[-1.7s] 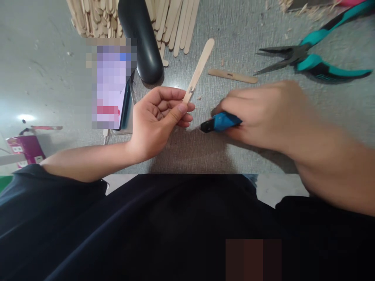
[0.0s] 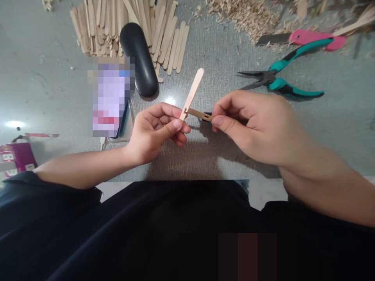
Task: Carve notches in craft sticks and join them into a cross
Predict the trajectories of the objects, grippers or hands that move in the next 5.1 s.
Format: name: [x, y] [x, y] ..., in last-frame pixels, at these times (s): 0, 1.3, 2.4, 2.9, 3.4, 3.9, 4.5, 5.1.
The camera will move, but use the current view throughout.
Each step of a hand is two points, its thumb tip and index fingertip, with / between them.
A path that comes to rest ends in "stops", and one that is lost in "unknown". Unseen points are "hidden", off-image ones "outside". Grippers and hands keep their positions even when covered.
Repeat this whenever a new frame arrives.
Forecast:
pale notched craft stick: [191, 96] [192, 114] [193, 112] [194, 112] [195, 113] [199, 116] [199, 115] [213, 92]
darker slotted craft stick: [206, 117] [191, 126] [188, 124] [188, 124] [187, 124] [189, 128] [190, 129] [206, 103]
left hand: [199, 119]/[179, 119] [206, 140]/[186, 135] [203, 130]/[185, 134] [205, 127]/[184, 134] [207, 129]/[182, 134] [210, 130]/[185, 135] [210, 147]/[183, 139] [202, 136]/[194, 135]
right hand: [211, 119]/[212, 124] [194, 129]/[202, 135] [191, 129]/[198, 133] [191, 126]/[196, 133] [187, 131]/[195, 135] [191, 131]/[197, 135] [191, 132]/[199, 134] [208, 105]/[214, 109]

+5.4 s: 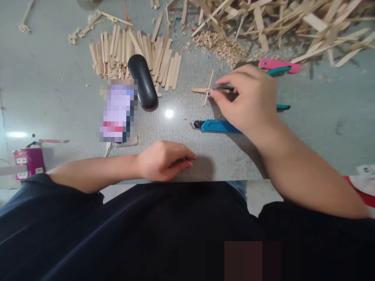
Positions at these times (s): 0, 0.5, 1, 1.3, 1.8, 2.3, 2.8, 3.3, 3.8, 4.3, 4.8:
blue utility knife: [221, 126] [221, 126] [221, 126] [221, 126] [221, 126] [221, 126] [226, 119] [225, 119] [223, 115] [219, 122] [298, 82]
plain pale craft stick: hidden hidden hidden [171, 74] [171, 87] [193, 147] [193, 146] [194, 149] [190, 147] [190, 144] [192, 137]
plain pale craft stick: hidden hidden hidden [177, 78] [188, 81] [188, 74] stops
plain pale craft stick: hidden hidden hidden [183, 79] [198, 83] [199, 73] stops
left hand: [191, 162]/[193, 162] [182, 162]/[194, 168] [182, 164]/[196, 162] [184, 164]/[197, 165] [188, 168]/[195, 168] [184, 148]/[182, 150] [182, 146]/[182, 150] [183, 146]/[182, 150] [183, 143]/[184, 145] [187, 178]/[193, 147] [188, 170]/[195, 137]
right hand: [212, 91]/[211, 90] [212, 101]/[208, 106] [173, 66]/[168, 74] [170, 69]/[167, 75] [180, 79]/[176, 86] [202, 146]/[199, 152] [208, 123]/[212, 114] [211, 121]/[209, 115] [222, 107]/[227, 100] [205, 121]/[205, 106] [232, 122]/[227, 95]

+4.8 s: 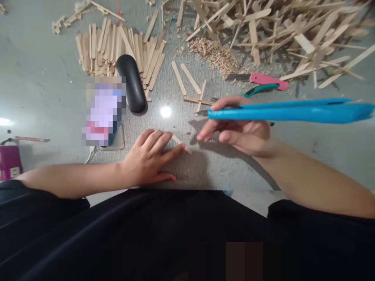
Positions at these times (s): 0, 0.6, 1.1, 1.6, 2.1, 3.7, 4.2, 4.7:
blue utility knife: [275, 112] [238, 148] [226, 158] [217, 166] [214, 161] hidden [222, 164] [224, 164]
plain pale craft stick: [180, 144] [181, 150] [180, 151] [179, 150] [180, 148] [179, 149] [178, 149] [177, 154]
left hand: [174, 176]/[182, 144] [172, 172]/[181, 157] [173, 165]/[177, 157] [174, 165]/[173, 161] [173, 164]/[171, 163] [176, 159]/[174, 161] [175, 160]/[176, 156] [174, 163]/[182, 152]
right hand: [215, 138]/[212, 111] [201, 155]/[192, 147] unknown

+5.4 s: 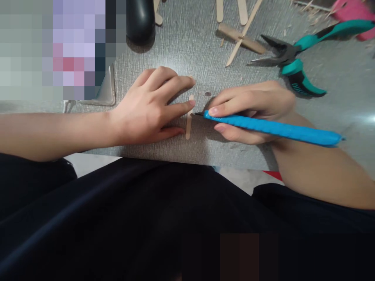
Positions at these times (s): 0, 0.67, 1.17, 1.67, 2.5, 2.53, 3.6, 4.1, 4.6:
blue utility knife: [265, 127] [268, 124] [276, 114] [286, 102] [292, 103] [292, 103] [251, 144] [228, 152] [228, 150]
plain pale craft stick: [190, 118] [190, 117] [190, 117] [193, 115] [193, 115] [193, 115] [195, 109] [194, 107] [196, 103]
left hand: [180, 129]/[194, 104] [176, 155]/[195, 128] [171, 156]/[197, 124] [177, 186]/[184, 177] unknown

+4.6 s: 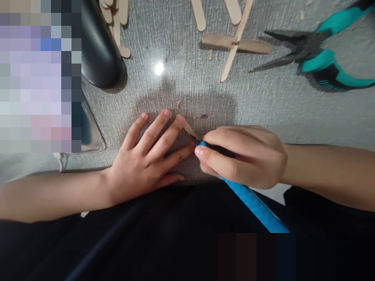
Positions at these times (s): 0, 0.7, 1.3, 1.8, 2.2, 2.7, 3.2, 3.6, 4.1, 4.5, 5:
blue utility knife: [239, 187] [244, 188] [247, 189] [245, 190] [245, 191] [246, 191] [244, 193] [242, 196] [245, 196] [248, 195] [235, 194]
plain pale craft stick: [191, 131] [190, 130] [191, 132] [192, 131] [192, 132] [192, 131] [191, 132] [192, 132] [193, 132] [192, 133] [180, 144]
left hand: [183, 175]/[194, 145] [183, 173]/[190, 139] [181, 162]/[186, 130] [187, 165]/[182, 127] [182, 162]/[183, 131] [180, 163]/[186, 130] [179, 162]/[183, 131] [180, 164]/[184, 131] [181, 163]/[181, 129] [179, 164]/[186, 131] [174, 156]/[187, 123]
right hand: [199, 153]/[196, 160] [201, 152]/[195, 158] [205, 156]/[189, 154] [208, 156]/[198, 159] [210, 156]/[199, 160] [214, 159]/[198, 158] [213, 160]/[199, 159] [208, 162]/[197, 161] [210, 162]/[199, 161] [212, 161]/[197, 160] [197, 160]/[185, 164]

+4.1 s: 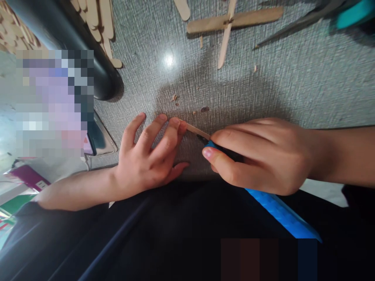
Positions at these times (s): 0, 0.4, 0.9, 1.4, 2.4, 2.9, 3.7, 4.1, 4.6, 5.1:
blue utility knife: [258, 194] [263, 192] [247, 191] [255, 191] [264, 192] [261, 191] [269, 191] [271, 187] [268, 182] [278, 188]
plain pale craft stick: [192, 129] [192, 129] [184, 140] [185, 139] [185, 140] [184, 140] [184, 141] [191, 137] [185, 141] [184, 143]
left hand: [187, 160]/[184, 126] [187, 161]/[188, 128] [182, 153]/[189, 119] [189, 162]/[193, 118] [191, 166]/[190, 119] [190, 166]/[191, 118] [189, 162]/[194, 116] [179, 148]/[170, 136] [196, 181]/[185, 146] [183, 167]/[177, 148]
right hand: [217, 157]/[205, 157] [219, 156]/[204, 155] [204, 156]/[191, 161] [202, 154]/[195, 163] [209, 157]/[199, 166] [207, 155]/[195, 164] [202, 155]/[210, 159] [211, 152]/[201, 158] [194, 154]/[222, 155] [193, 158]/[230, 159]

